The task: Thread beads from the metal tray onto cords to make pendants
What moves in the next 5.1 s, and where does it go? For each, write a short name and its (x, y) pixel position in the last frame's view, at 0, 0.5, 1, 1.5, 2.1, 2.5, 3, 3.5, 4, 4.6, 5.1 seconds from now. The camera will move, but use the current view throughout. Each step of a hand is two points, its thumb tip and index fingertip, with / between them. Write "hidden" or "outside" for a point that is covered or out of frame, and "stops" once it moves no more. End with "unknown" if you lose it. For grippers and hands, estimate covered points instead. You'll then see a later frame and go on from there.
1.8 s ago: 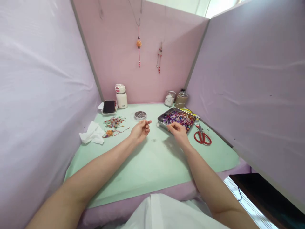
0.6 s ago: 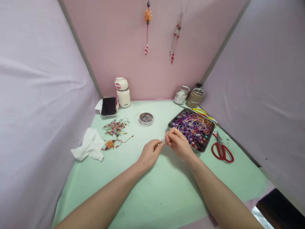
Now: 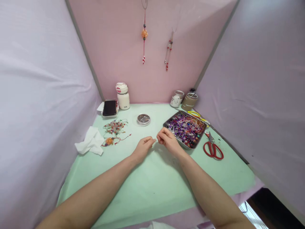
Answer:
right hand: (159, 133)/(162, 137) (161, 133)/(165, 135) (159, 134)/(161, 135) (158, 136)/(158, 135) (157, 141)/(156, 143) stops

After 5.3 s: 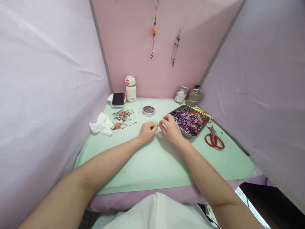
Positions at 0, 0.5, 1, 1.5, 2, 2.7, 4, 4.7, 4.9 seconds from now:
left hand: (157, 125)/(152, 131) (157, 127)/(153, 132) (158, 131)/(156, 136) (163, 132)/(161, 135) (162, 132)/(159, 136) (162, 131)/(159, 136) (156, 117)/(156, 119) stops
right hand: (160, 125)/(159, 126) (160, 125)/(160, 127) (160, 128)/(157, 124) (161, 130)/(158, 129) (161, 127)/(161, 128) (165, 117)/(163, 120) (162, 121)/(163, 122) stops

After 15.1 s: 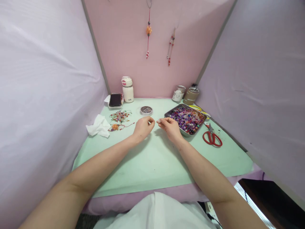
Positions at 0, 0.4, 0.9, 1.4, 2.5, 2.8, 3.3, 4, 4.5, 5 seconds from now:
small translucent bead: (158, 121) (157, 122) (157, 123) (156, 123) (152, 130) (152, 130) (154, 126) (156, 126) (157, 124) (156, 123)
left hand: (153, 123)/(155, 124) (154, 122)/(155, 123) (156, 123)/(155, 124) (155, 123)/(156, 124) (152, 119)/(153, 120) (148, 111)/(147, 112) (156, 122)/(155, 124) (158, 124)/(155, 123) (156, 122)/(154, 122) (155, 121)/(153, 121)
right hand: (161, 119)/(162, 121) (160, 119)/(160, 121) (158, 121)/(158, 122) (157, 123)/(158, 122) (154, 129)/(153, 130) (153, 130)/(153, 131) (155, 125)/(155, 126) (157, 123)/(156, 124) (159, 121)/(157, 121) (160, 120)/(160, 121)

